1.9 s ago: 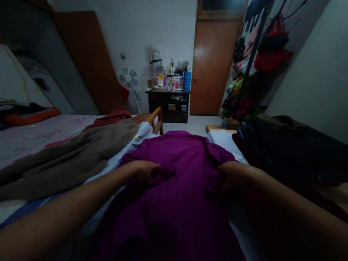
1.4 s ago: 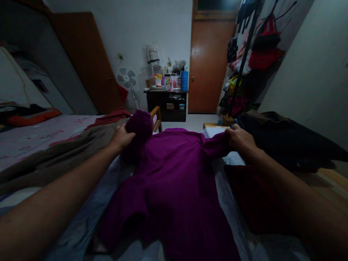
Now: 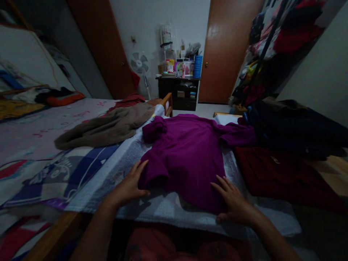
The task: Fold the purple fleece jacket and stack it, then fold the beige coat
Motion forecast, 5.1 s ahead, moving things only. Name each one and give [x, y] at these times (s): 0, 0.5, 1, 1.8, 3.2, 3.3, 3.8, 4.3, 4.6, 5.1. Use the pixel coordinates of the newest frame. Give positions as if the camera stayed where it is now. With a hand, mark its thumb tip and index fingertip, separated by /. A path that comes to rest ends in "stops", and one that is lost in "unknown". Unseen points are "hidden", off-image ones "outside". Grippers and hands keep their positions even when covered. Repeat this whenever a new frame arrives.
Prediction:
left hand: [148, 190]/[148, 161] [136, 155]/[138, 148] [164, 146]/[160, 133] [170, 187]/[179, 182] [156, 167]/[163, 161] [150, 170]/[158, 167] [150, 191]/[155, 186] [161, 172]/[161, 162] [159, 149]/[158, 149] [155, 139]/[157, 135]
right hand: [221, 220]/[211, 184] [229, 170]/[224, 166] [218, 160]/[218, 154] [204, 181]/[196, 177] [246, 182]/[237, 172] [250, 184]/[239, 177] [250, 207]/[243, 209] [224, 173]/[222, 171] [213, 163]/[211, 158] [204, 162]/[208, 153]

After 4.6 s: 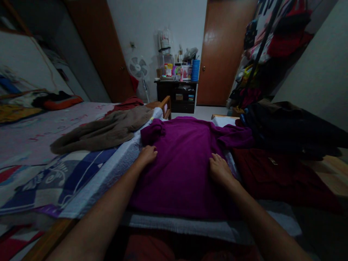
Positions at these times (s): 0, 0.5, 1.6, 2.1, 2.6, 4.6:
purple fleece jacket: [184, 161] [184, 162] [181, 162] [183, 159] [185, 157] [185, 153]
left hand: [157, 152]/[157, 152] [153, 142]/[155, 138] [199, 155]/[202, 151] [221, 159]/[227, 157] [222, 153]/[229, 148] unknown
right hand: [212, 165]/[209, 159] [202, 165]/[206, 155] [234, 119]/[234, 118] [221, 135]/[216, 130] [227, 120]/[225, 121] [194, 134]/[197, 131]

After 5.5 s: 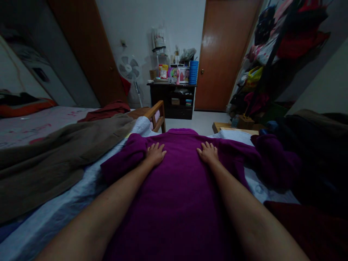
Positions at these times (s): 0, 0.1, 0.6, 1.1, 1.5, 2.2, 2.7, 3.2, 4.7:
purple fleece jacket: [179, 185] [180, 185] [174, 194] [164, 233] [168, 233] [169, 228] [175, 214] [171, 220] [171, 210]
left hand: [165, 151]/[163, 145] [163, 151]/[163, 148] [138, 146]/[140, 141] [101, 168]/[102, 167] [121, 222]/[119, 211] [110, 184]/[119, 188] [145, 181]/[151, 177] [123, 179]/[128, 165] [150, 180]/[149, 169]
right hand: [196, 147]/[200, 142] [199, 147]/[204, 143] [190, 161]/[193, 155] [186, 189]/[186, 179] [195, 192]/[198, 178] [198, 192]/[201, 178] stops

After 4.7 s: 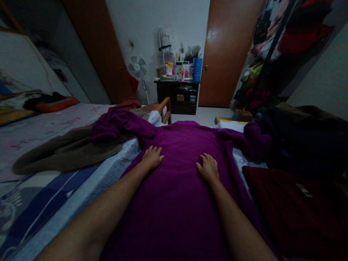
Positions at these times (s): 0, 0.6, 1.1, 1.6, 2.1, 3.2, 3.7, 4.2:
left hand: [163, 155]/[162, 148] [151, 142]/[152, 140] [152, 149]/[151, 142] [165, 142]/[164, 141] [164, 135]/[160, 133] [141, 120]/[134, 117] [124, 139]/[121, 121] [118, 133]/[115, 126]

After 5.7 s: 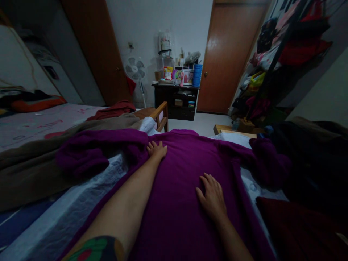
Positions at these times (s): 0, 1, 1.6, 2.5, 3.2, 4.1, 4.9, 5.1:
purple fleece jacket: [179, 186] [181, 181] [182, 180] [183, 180] [181, 187] stops
left hand: [166, 145]/[161, 142] [169, 138]/[165, 137] [166, 138]/[165, 135] [176, 142]/[173, 135] [174, 161]/[172, 153] [163, 206]/[164, 190] outside outside
right hand: [199, 188]/[200, 177] [204, 143]/[206, 144] [207, 138]/[208, 142] [202, 141]/[203, 139] [185, 159]/[190, 152] [204, 201]/[207, 186] outside outside/[198, 256]

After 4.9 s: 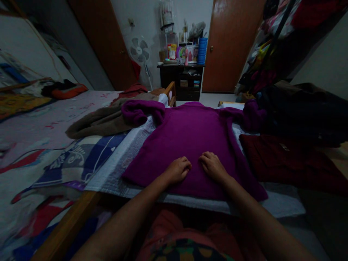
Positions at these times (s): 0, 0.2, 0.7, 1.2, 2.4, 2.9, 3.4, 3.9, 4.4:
left hand: [188, 169]/[191, 170] [193, 183]/[193, 171] [192, 175]/[194, 178] [190, 185]/[195, 178] [145, 154]/[144, 144] [146, 153]/[142, 141] unknown
right hand: [202, 161]/[199, 161] [206, 161]/[202, 158] [199, 170]/[197, 167] [199, 164]/[196, 155] [198, 160]/[199, 151] [198, 160]/[199, 151] [198, 160]/[199, 151] [203, 159]/[205, 151] [237, 158]/[233, 153]

